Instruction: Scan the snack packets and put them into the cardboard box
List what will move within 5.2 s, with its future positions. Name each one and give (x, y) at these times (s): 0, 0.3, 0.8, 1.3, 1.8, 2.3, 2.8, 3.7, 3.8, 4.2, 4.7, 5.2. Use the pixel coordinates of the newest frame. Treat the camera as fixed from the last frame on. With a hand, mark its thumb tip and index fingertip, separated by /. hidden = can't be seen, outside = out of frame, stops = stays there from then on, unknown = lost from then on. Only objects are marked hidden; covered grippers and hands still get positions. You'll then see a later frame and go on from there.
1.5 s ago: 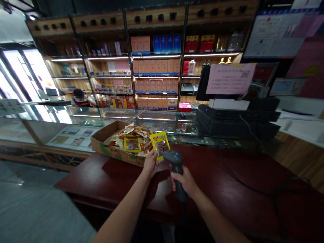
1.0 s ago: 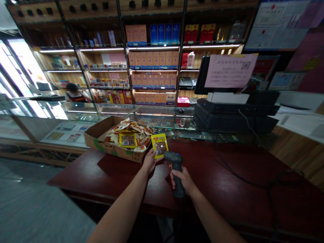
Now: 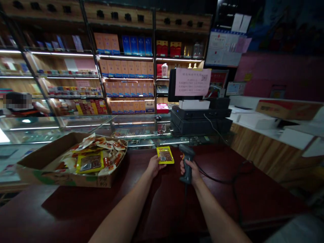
dark grey barcode scanner: (188, 163) (187, 163) (181, 164) (157, 167) (159, 169) (159, 167) (160, 167) (191, 162) (185, 162) (165, 163) (164, 168) (161, 171)
yellow snack packet: (165, 155) (171, 152) (170, 155) stops
white and orange snack packet: hidden hidden hidden hidden (124, 151) (133, 159) (132, 160) (164, 153) (163, 154) (154, 156) stops
yellow snack packet: (90, 162) (90, 162) (90, 162) (90, 162) (90, 162) (90, 162) (90, 162) (90, 162) (90, 162) (90, 162) (88, 164) (135, 154)
left hand: (162, 157)/(163, 156) (170, 155)/(170, 153) (140, 148)/(140, 148) unknown
right hand: (185, 159)/(182, 157) (184, 159)/(181, 157) (177, 162)/(176, 161) (153, 166)/(151, 162) (155, 167)/(152, 164) (154, 166)/(155, 162) (156, 165)/(156, 163) (186, 156)/(186, 155) (180, 157)/(180, 156) (160, 160)/(160, 160) (159, 166)/(159, 164) (158, 170)/(156, 166)

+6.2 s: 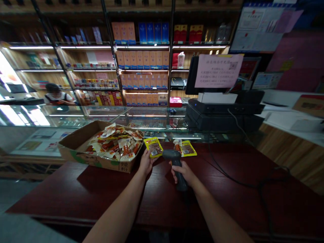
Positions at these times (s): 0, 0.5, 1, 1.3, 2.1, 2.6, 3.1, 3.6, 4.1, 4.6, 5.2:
dark grey barcode scanner: (177, 167) (216, 161) (210, 162) (181, 157) (180, 161) (179, 162) (181, 161) (185, 159) (210, 158) (192, 158) (179, 161)
yellow snack packet: (154, 147) (186, 145) stops
white and orange snack packet: hidden hidden hidden hidden (147, 135) (155, 147) (154, 148) (155, 148) (172, 147) (169, 147) (169, 147)
left hand: (151, 149)/(152, 147) (181, 144)/(182, 142) (176, 142)/(175, 139) (147, 135)/(145, 134) (138, 136)/(137, 136) (148, 150)/(148, 148) (146, 151)/(145, 149) (150, 152)/(148, 149) (170, 151)/(169, 145) (162, 145)/(162, 141) (135, 136)/(133, 138)
right hand: (172, 166)/(171, 164) (209, 154)/(208, 154) (203, 156)/(203, 156) (177, 153)/(176, 152) (176, 158)/(174, 156) (174, 160)/(173, 157) (176, 158)/(175, 157) (180, 154)/(180, 155) (203, 152)/(203, 152) (187, 152)/(187, 152) (174, 159)/(174, 157)

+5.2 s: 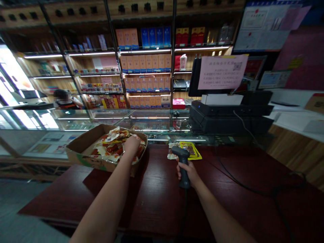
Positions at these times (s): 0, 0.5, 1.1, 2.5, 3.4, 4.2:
dark grey barcode scanner: (183, 165) (183, 165) (183, 167) (208, 164) (181, 166) (181, 167)
white and orange snack packet: (135, 142) (157, 150) (156, 151) (176, 149) (172, 151) hidden
white and orange snack packet: hidden hidden hidden hidden (139, 141) (156, 150)
left hand: (138, 139)/(137, 141) (147, 150)/(147, 151) (147, 153)/(147, 154) (177, 152)/(176, 150) (140, 141)/(139, 142) (152, 153)/(149, 156)
right hand: (178, 163)/(178, 161) (179, 164)/(177, 161) (176, 164)/(177, 162) (201, 158)/(201, 157) (176, 163)/(176, 161) (175, 164)/(176, 162)

